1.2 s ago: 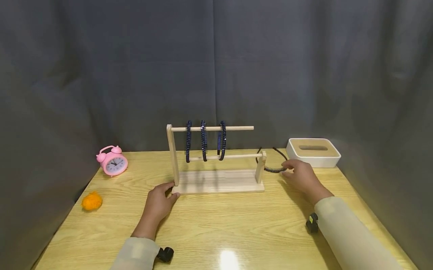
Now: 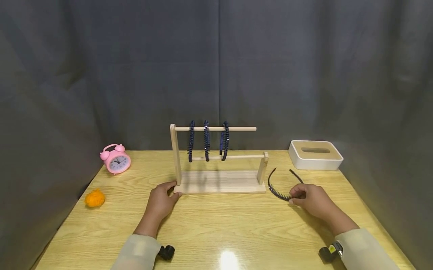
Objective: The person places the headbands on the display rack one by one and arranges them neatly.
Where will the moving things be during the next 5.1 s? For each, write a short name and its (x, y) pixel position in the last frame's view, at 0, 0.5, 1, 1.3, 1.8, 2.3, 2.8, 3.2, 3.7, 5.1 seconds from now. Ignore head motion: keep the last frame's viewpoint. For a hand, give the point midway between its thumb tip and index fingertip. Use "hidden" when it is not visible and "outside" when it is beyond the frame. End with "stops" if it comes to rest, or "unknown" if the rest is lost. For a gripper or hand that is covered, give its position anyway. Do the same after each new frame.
dark blue toothed headband: (281, 191) (282, 218) (267, 228) (268, 228) (270, 226) (275, 195) (288, 139) (269, 136) (253, 139) (246, 143)
right hand: (285, 195) (289, 221) (277, 227) (279, 230) (277, 230) (282, 203) (292, 151) (273, 138) (254, 135) (253, 140)

